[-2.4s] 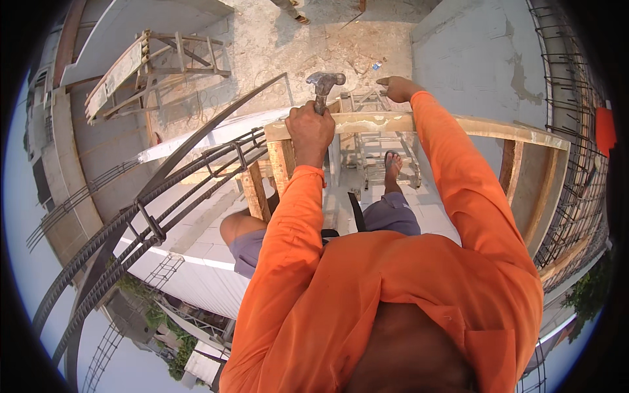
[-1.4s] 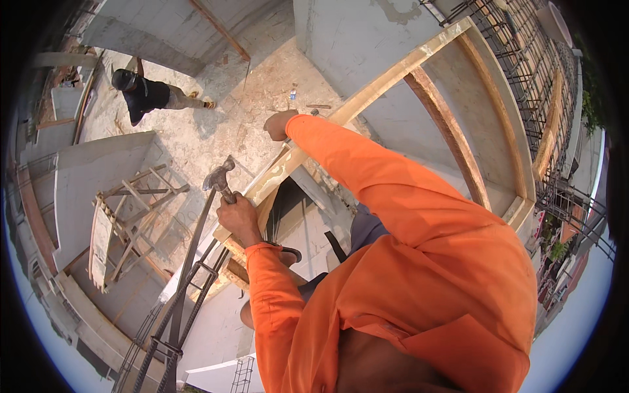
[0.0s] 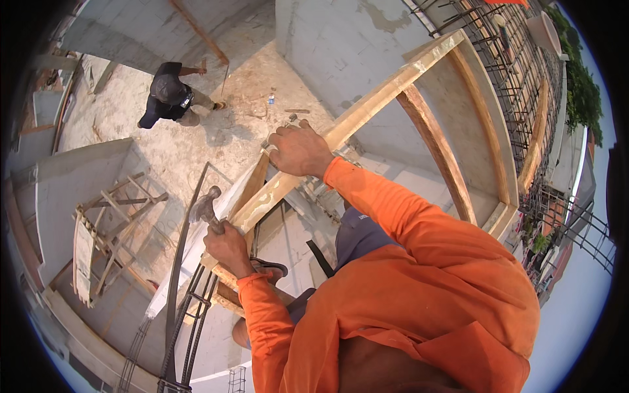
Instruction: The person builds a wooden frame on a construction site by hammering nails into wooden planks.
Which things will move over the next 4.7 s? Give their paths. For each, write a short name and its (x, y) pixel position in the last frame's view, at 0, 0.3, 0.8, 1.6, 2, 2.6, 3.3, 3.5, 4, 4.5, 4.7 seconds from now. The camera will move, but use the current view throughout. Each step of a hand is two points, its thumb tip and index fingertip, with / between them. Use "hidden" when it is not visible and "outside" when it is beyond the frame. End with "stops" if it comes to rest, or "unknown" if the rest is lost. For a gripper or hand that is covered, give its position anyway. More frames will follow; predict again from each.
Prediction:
right hand: (277, 153)/(280, 147) (276, 153)/(280, 147) (274, 151)/(277, 145) (279, 144)/(281, 137) stops

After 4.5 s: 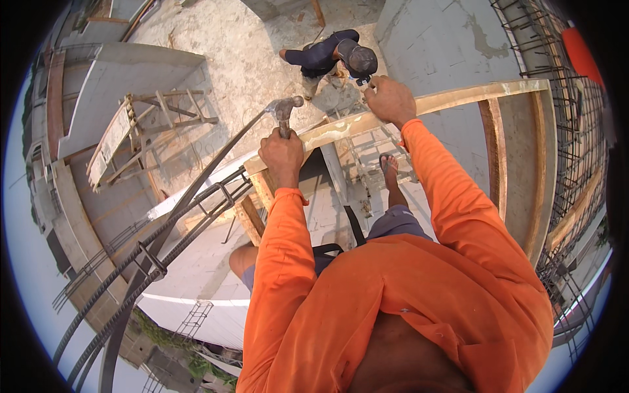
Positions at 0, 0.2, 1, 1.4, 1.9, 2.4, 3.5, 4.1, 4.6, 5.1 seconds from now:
claw hammer: (284, 121) (284, 121) (281, 118) (282, 118) (283, 117) (283, 118) (269, 127) (258, 138) (263, 135) (274, 123)
long steel nail: hidden hidden hidden hidden hidden hidden hidden hidden (388, 145) (404, 147)
left hand: (291, 133)/(284, 137) (291, 133)/(285, 137) (288, 130)/(283, 136) (289, 131)/(283, 135) (290, 130)/(283, 134) (291, 130)/(284, 135) (277, 135)/(271, 140) (272, 137)/(265, 146) (275, 136)/(267, 143) (283, 133)/(275, 138)
right hand: (371, 89)/(375, 88) (372, 89)/(376, 88) (372, 89)/(374, 87) (373, 88)/(373, 86) (370, 88)/(374, 86) (371, 88)/(374, 87) (380, 155)/(381, 155) (368, 159)/(365, 144) (397, 137)/(388, 140) (410, 140)/(405, 142)

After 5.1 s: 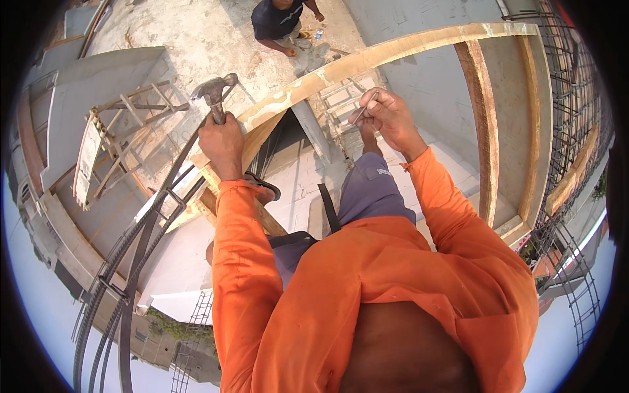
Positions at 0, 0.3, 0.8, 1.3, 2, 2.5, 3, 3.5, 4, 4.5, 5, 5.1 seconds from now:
claw hammer: (216, 106) (222, 102) (221, 109) (226, 118) (229, 140) (226, 132) (225, 119) (224, 116) (215, 115) (218, 114) (224, 127) (224, 128)
long steel nail: (365, 108) (298, 49) (298, 49) (289, 67) (295, 54) (301, 64) (302, 65) (300, 65) (294, 54) (299, 59) (303, 63) (304, 63)
left hand: (226, 115)/(220, 121) (231, 113)/(228, 121) (233, 113)/(230, 123) (237, 121)/(230, 128) (237, 129)/(232, 134) (235, 127)/(227, 132) (236, 123)/(228, 128) (235, 121)/(228, 126) (230, 117)/(225, 124) (231, 118)/(226, 125) (235, 127)/(228, 132) (236, 129)/(229, 131)
right hand: (370, 98)/(365, 101) (297, 39)/(308, 45) (294, 37)/(307, 43) (286, 54)/(298, 61) (298, 40)/(299, 51) (296, 52)/(300, 62) (295, 54)/(301, 64) (291, 55)/(298, 64) (294, 56)/(304, 58) (299, 65)/(312, 67) stops

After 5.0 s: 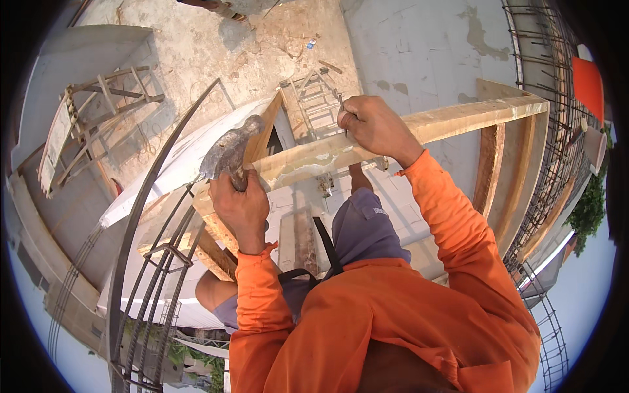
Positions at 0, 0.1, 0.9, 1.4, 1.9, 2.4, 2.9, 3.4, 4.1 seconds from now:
claw hammer: (235, 167) (235, 168) (228, 145) (132, 153) (209, 65) (217, 65) (200, 58) (236, 83) (209, 72)
long steel nail: (343, 111) (343, 111) (336, 102) (336, 98) (335, 102) (335, 104) (334, 101) (333, 103) (342, 119)
left hand: (249, 170)/(239, 174) (250, 171)/(240, 173) (245, 155)/(236, 162) (174, 146)/(167, 160) (206, 73)/(210, 89) (228, 81)/(230, 94) (205, 68)/(211, 88) (242, 94)/(236, 111) (208, 111)/(198, 107)
right hand: (344, 116)/(353, 120) (344, 117)/(353, 121) (337, 109)/(343, 111) (336, 107)/(337, 106) (336, 113)/(337, 115) (334, 113)/(339, 115) (336, 112)/(337, 111) (336, 114)/(336, 113) (377, 116)/(382, 122)

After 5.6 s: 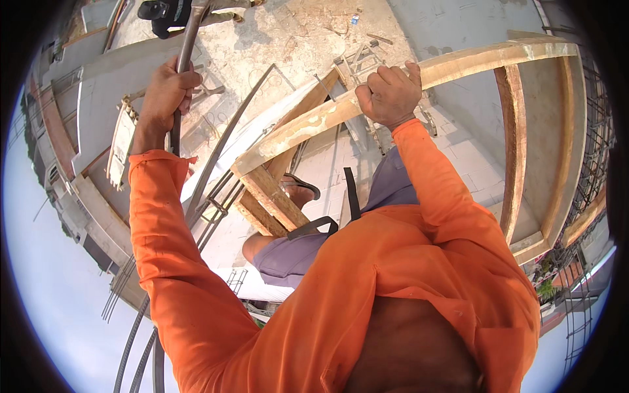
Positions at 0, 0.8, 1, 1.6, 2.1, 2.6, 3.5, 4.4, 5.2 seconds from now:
claw hammer: (185, 64) (218, 79) (215, 81) (210, 133) (126, 90) (101, 77) (200, 74) (249, 114) (95, 69)
left hand: (193, 80)/(185, 79) (210, 95)/(208, 93) (223, 111)/(218, 108) (230, 141)/(222, 140) (159, 92)/(152, 97) (129, 69)/(122, 76) (194, 104)/(187, 102) (213, 114)/(205, 112) (115, 48)/(111, 54)
right hand: (363, 86)/(371, 90) (362, 82)/(370, 88) (359, 85)/(367, 93) (401, 66)/(398, 55) (419, 78)/(403, 65) (422, 77)/(404, 65) (426, 78)/(395, 69) (432, 83)/(399, 70) (428, 81)/(394, 68)

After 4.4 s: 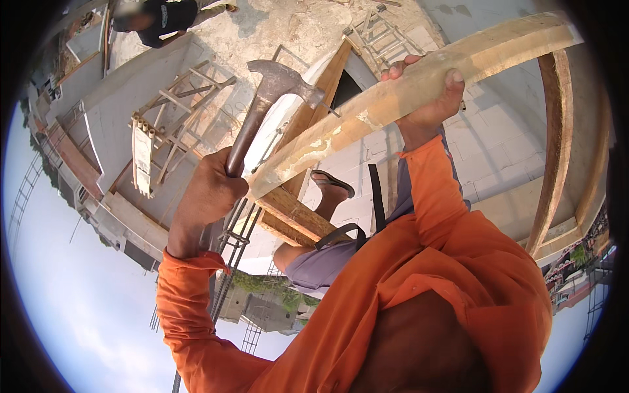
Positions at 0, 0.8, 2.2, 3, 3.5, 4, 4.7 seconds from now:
claw hammer: (244, 142) (67, 149) (261, 187) (218, 128) (87, 140) (88, 150) (251, 126)
left hand: (204, 153)/(194, 154) (79, 117)/(76, 128) (254, 183)/(244, 184) (240, 159)/(232, 161) (127, 103)/(122, 110) (116, 114)/(112, 123) (237, 160)/(228, 158)
right hand: (467, 76)/(421, 58) (462, 75)/(414, 56) (458, 76)/(414, 58) (446, 72)/(408, 55) (454, 77)/(425, 53) (455, 74)/(423, 53) (448, 72)/(422, 53)

